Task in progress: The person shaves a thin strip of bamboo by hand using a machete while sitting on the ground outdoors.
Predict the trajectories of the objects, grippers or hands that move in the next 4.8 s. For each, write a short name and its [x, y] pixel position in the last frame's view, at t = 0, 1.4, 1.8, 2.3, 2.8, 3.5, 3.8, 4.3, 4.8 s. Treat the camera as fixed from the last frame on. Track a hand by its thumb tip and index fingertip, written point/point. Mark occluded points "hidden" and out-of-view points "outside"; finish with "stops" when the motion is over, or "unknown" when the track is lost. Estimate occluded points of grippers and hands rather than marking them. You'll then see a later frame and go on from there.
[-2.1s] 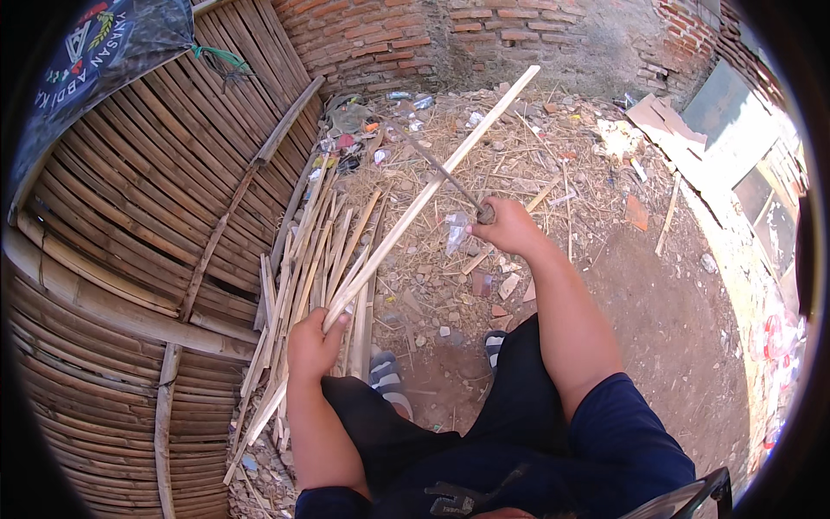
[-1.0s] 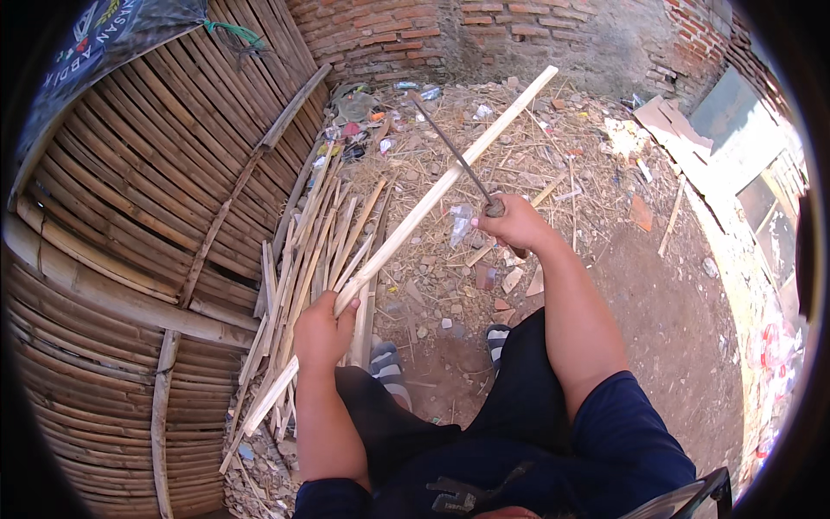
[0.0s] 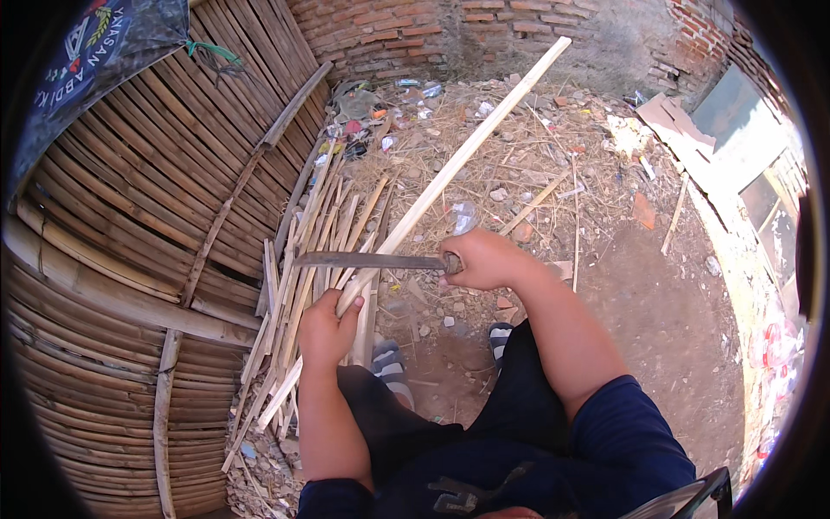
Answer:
machete: [383, 261] [456, 172] [398, 221] [393, 239] [388, 248] [440, 179] [381, 258] [378, 270] [377, 265]
right hand: [446, 282]/[451, 260] [464, 224]/[474, 213] [452, 261]/[460, 242] [453, 276]/[454, 255] [450, 277]/[453, 255] [462, 243]/[472, 228] [448, 276]/[458, 258] [449, 282]/[453, 263] [444, 283]/[448, 261]

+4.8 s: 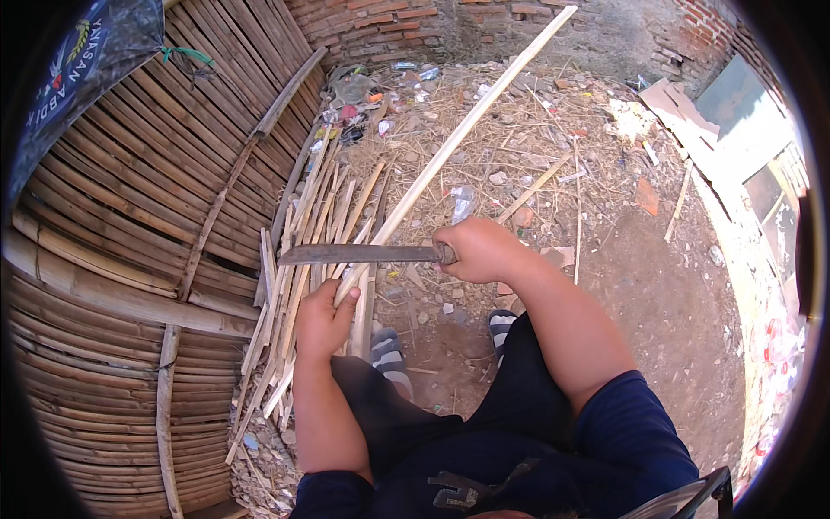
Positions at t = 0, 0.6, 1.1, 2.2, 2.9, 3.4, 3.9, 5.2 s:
machete: [370, 253] [377, 225] [385, 211] [408, 173] [446, 154] [408, 190] [415, 184] [595, 141]
pale bamboo strip: [409, 199] [403, 201] [408, 200] [398, 222] [403, 208] [403, 206] [403, 208] [474, 187]
left hand: [357, 291]/[342, 296] [352, 288]/[334, 293] [364, 283]/[343, 289] [364, 284]/[345, 291] [358, 285]/[340, 290] [356, 288]/[340, 292] [356, 288]/[339, 292] [437, 218]/[415, 201]
right hand: [439, 271]/[444, 248] [442, 253]/[449, 234] [450, 239]/[459, 226] [449, 233]/[458, 219] [470, 212]/[483, 204] [458, 231]/[469, 216] [457, 228]/[468, 212] [556, 154]/[561, 161]

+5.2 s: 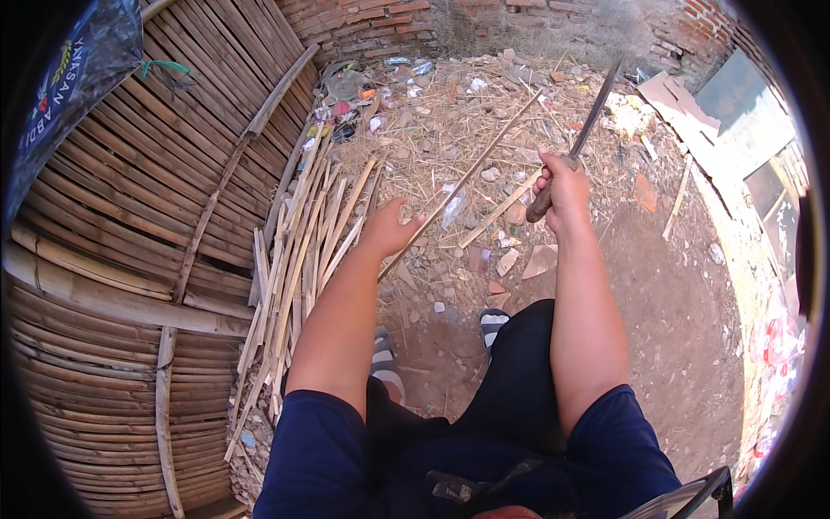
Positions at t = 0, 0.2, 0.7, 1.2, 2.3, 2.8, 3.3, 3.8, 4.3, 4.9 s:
machete: [582, 136] [579, 132] [565, 127] [562, 124] [528, 127] [404, 171] [409, 163] [421, 157] [439, 140] [444, 137]
pale bamboo strip: [459, 186] [463, 215] [463, 215] [463, 215] [471, 213] [379, 212] [347, 181] [402, 166] [411, 188] [408, 162]
left hand: [420, 218]/[399, 201] [367, 243]/[359, 243] [386, 287]/[371, 289] [407, 308]/[397, 300] [413, 297]/[403, 290] [310, 268]/[289, 268] [285, 294]/[277, 297] [315, 285]/[305, 286] [312, 282]/[298, 284] [310, 279]/[298, 282]
right hand: [540, 151]/[546, 158] [536, 150]/[542, 157] [521, 148]/[529, 157] [525, 155]/[535, 165] [502, 174]/[512, 179] [436, 223]/[449, 206] [441, 217]/[453, 199] [442, 214]/[455, 197] [459, 196]/[472, 184] [453, 197]/[465, 186]

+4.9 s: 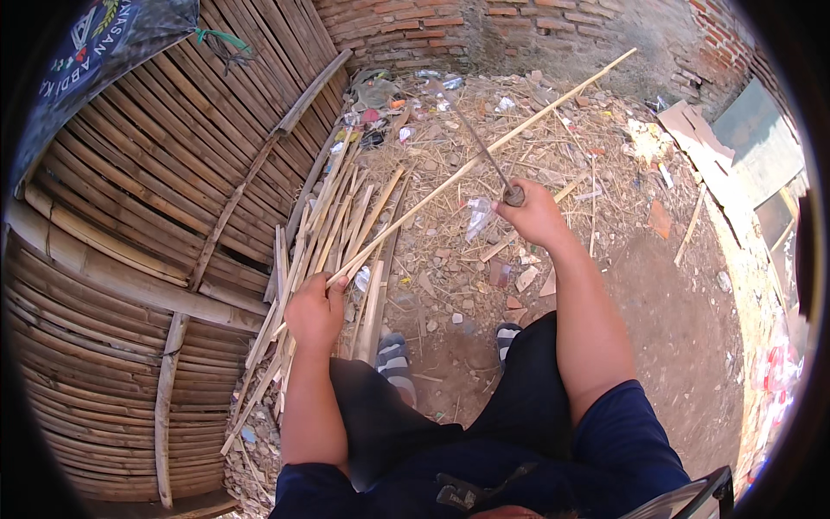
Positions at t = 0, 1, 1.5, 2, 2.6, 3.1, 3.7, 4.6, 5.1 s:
machete: [485, 153] [462, 172] [476, 172] [443, 191] [474, 157] [497, 154] [437, 191] [579, 165] [575, 148]
pale bamboo strip: [460, 173] [455, 162] [458, 166] [470, 159] [471, 158] [466, 160] [473, 158] [454, 153] [467, 147]
left hand: [343, 278]/[330, 281] [343, 278]/[331, 287] [345, 280]/[333, 292] [352, 280]/[339, 296] [366, 290]/[346, 297] [362, 290]/[346, 297] [367, 290]/[357, 298] [392, 264]/[376, 272] [439, 242]/[424, 255]
right hand: [490, 211]/[500, 202] [489, 225]/[500, 212] [489, 221]/[498, 207] [477, 241]/[486, 225] [486, 215]/[502, 206] [489, 206]/[501, 205] [473, 241]/[485, 226] [555, 184]/[564, 188] [550, 183]/[559, 188]

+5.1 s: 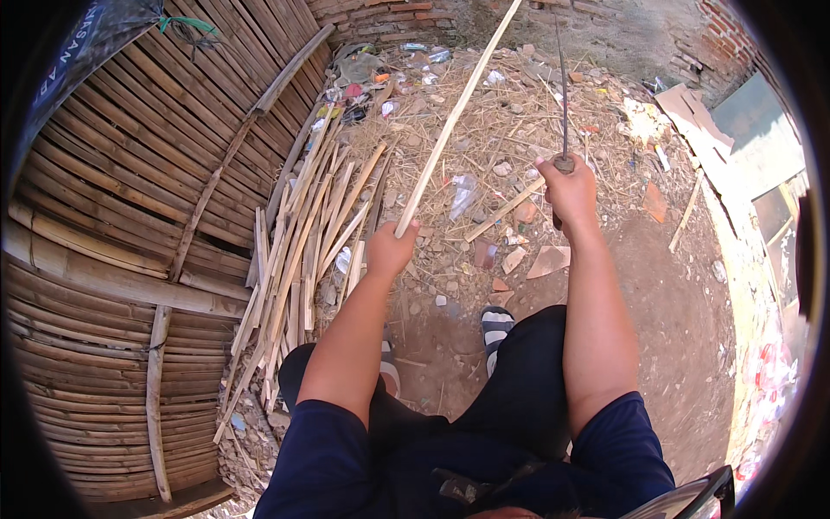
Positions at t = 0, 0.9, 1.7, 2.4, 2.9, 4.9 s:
machete: [565, 123] [554, 129] [449, 220] [446, 281] [472, 267] [409, 183]
pale bamboo strip: [451, 121] [404, 164] stops
bamboo strip with gray streak: hidden hidden hidden hidden [292, 258] [263, 216]
left hand: [418, 222]/[403, 235] [399, 254]/[381, 244] [354, 376]/[347, 369] [296, 333]/[287, 327] [284, 340]/[275, 336] [258, 354]/[250, 362]
right hand: [538, 160]/[547, 166] [528, 164]/[537, 171] [441, 246]/[454, 246] [441, 304]/[451, 294] [454, 291]/[459, 289] [388, 232]/[403, 231]

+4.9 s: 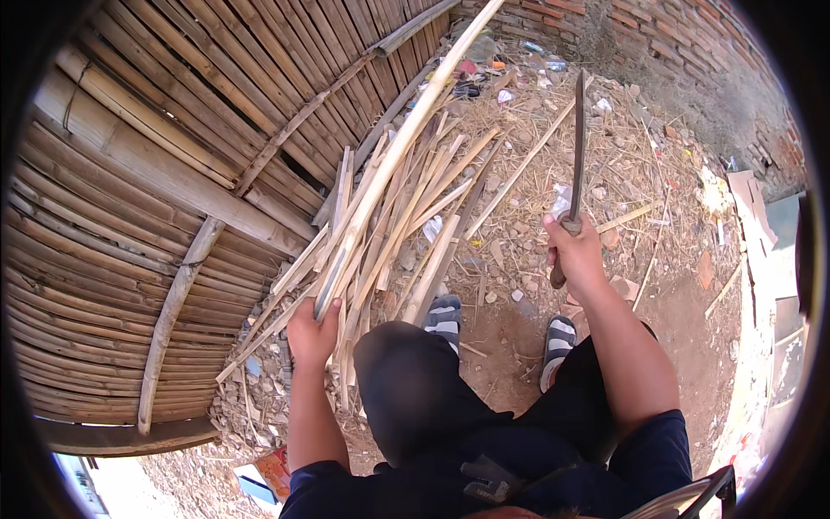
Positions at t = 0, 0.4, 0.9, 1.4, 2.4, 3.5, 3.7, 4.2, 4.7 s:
machete: [577, 182] [519, 164] [573, 157] [534, 187] [534, 192] [582, 158] [532, 198] [514, 227] [515, 227]
bamboo strip with gray streak: [393, 153] [524, 100] [620, 154] [623, 149] [627, 153] [627, 155] [626, 157] [626, 151] [632, 175]
left hand: [337, 302]/[319, 309] [430, 214]/[403, 225] [475, 245]/[456, 245] [469, 238]/[450, 237] [493, 244]/[469, 242] [492, 249]/[466, 252] [499, 249]/[476, 241] [502, 246]/[479, 236] [492, 245]/[468, 242]
right hand: [545, 219]/[552, 223] [556, 236]/[570, 227] [595, 230]/[603, 221] [573, 254]/[591, 239] [578, 250]/[592, 237] [606, 235]/[616, 226] [586, 259]/[592, 245] [575, 269]/[588, 254] [578, 261]/[592, 248]

